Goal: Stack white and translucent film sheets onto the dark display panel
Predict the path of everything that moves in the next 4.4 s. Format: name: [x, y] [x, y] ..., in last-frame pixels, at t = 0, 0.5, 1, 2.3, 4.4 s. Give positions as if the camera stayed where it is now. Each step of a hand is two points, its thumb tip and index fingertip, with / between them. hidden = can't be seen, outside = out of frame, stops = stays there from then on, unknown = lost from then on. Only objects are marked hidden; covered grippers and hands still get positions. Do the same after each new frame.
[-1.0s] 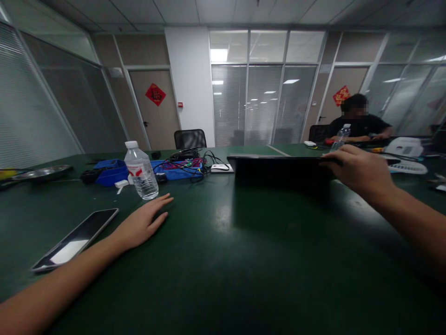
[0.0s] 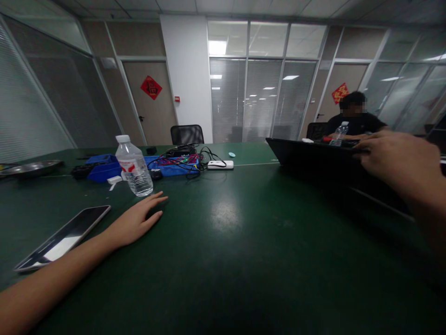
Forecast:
dark display panel: [331, 165] [325, 163] hidden [227, 240] [227, 240]
white film sheet: hidden hidden [362, 179] [372, 185] [224, 211]
left hand: [163, 213]/[166, 198] [163, 213]/[166, 198] [161, 210]/[165, 198] [161, 221]/[167, 213] [166, 223]/[173, 206]
right hand: [358, 153]/[357, 149] [345, 152]/[351, 151] unknown

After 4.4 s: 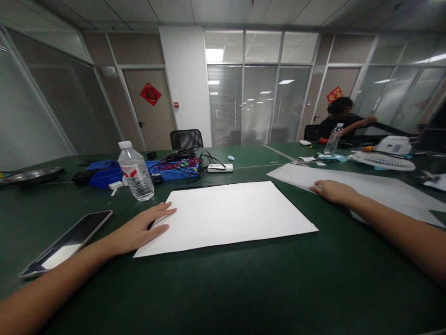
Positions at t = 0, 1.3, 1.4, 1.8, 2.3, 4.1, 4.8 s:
translucent film sheet: [355, 191] [269, 208] [269, 209] [239, 210] [230, 210] [223, 212] [223, 212]
translucent film sheet: hidden [352, 193] [352, 193] [352, 193] [352, 193] [353, 193] [279, 201]
left hand: [169, 226]/[175, 209] [168, 222]/[171, 207] [168, 222]/[171, 206] [167, 221]/[171, 206] [169, 222]/[171, 206] [156, 257]/[171, 213] [162, 249]/[171, 210]
right hand: [311, 186]/[316, 187] [285, 199]/[279, 185] [285, 198]/[284, 189] [283, 196]/[277, 188] [283, 204]/[275, 200] [312, 187]/[317, 188] [285, 205]/[279, 201]

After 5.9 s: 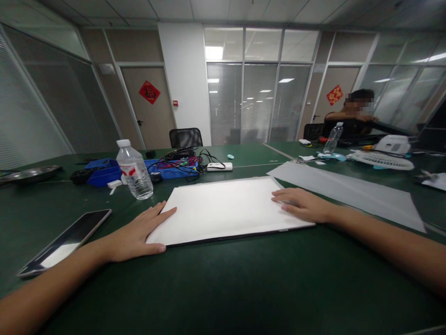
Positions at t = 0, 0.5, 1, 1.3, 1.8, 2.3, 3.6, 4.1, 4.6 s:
translucent film sheet: [352, 191] [352, 191] [352, 191] [352, 191] [352, 191] [349, 190] [274, 200] [238, 206] [229, 208]
right hand: [284, 209]/[273, 201] [288, 228]/[268, 205] [292, 234]/[269, 206] [292, 227]/[272, 205] [292, 212]/[279, 200] [306, 186]/[310, 184] [298, 190]/[303, 184] [287, 196]/[287, 192] [284, 202]/[278, 196]

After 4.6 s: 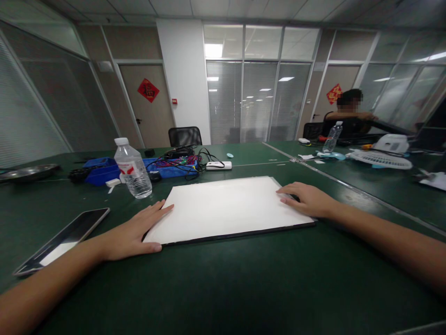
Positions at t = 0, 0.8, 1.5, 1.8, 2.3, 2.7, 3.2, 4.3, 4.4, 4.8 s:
dark display panel: [227, 235] [227, 235] [234, 222] [233, 220] [229, 202] [228, 210] [244, 193] [331, 168] [330, 169] [302, 183]
white film sheet: [224, 207] [224, 207] [227, 196] [226, 197] [224, 191] [224, 197] [240, 187] hidden hidden hidden
translucent film sheet: [227, 207] [225, 207] [227, 196] [226, 197] [224, 191] [224, 197] [240, 187] hidden hidden hidden
left hand: [160, 245]/[169, 206] [159, 246]/[169, 206] [161, 242]/[167, 202] [152, 256]/[167, 206] [153, 213]/[165, 201] [155, 225]/[170, 209] [166, 224]/[175, 199] [173, 227]/[182, 209] [173, 226]/[182, 210] [165, 217]/[178, 206]
right hand: [282, 201]/[276, 194] [282, 193]/[281, 189] [290, 193]/[284, 174] [289, 194]/[283, 183] [292, 185]/[288, 176] [291, 198]/[286, 186] [305, 183]/[297, 176] [340, 164]/[341, 165] [339, 157]/[340, 158] [315, 182]/[310, 177]

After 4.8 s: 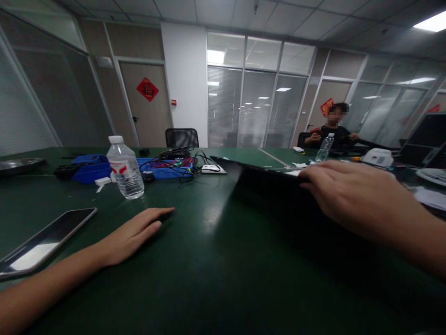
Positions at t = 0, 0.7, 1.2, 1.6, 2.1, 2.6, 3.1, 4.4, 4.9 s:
dark display panel: [296, 191] [221, 250] stops
white film sheet: hidden [360, 197] [361, 202] [337, 181] [264, 208] [252, 210] [224, 218] [219, 218] [219, 218]
left hand: [158, 220]/[172, 208] [168, 241]/[183, 219] [158, 225]/[169, 211] [158, 224]/[169, 210] [159, 219]/[157, 203] [159, 219]/[161, 202] [159, 224]/[163, 202] [159, 220]/[163, 205] [159, 223]/[165, 206]
right hand: [309, 190]/[305, 185] [287, 196]/[285, 189] [309, 185]/[313, 189] [316, 170]/[324, 172] [265, 231]/[269, 230] [269, 215]/[270, 215] [268, 250]/[249, 219] unknown

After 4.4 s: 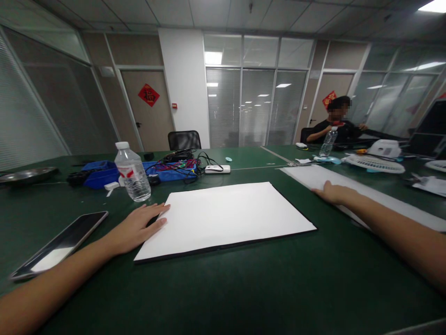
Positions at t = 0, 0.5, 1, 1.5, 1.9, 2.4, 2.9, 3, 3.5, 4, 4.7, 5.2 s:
translucent film sheet: hidden hidden hidden [355, 195] [355, 195] [355, 195] [355, 195] [355, 195] [355, 192] [256, 202] [233, 217] [232, 215]
translucent film sheet: hidden [356, 192] [293, 190] [245, 209] [232, 212] [225, 214] [222, 216] [222, 216] [222, 216] [222, 216] hidden hidden

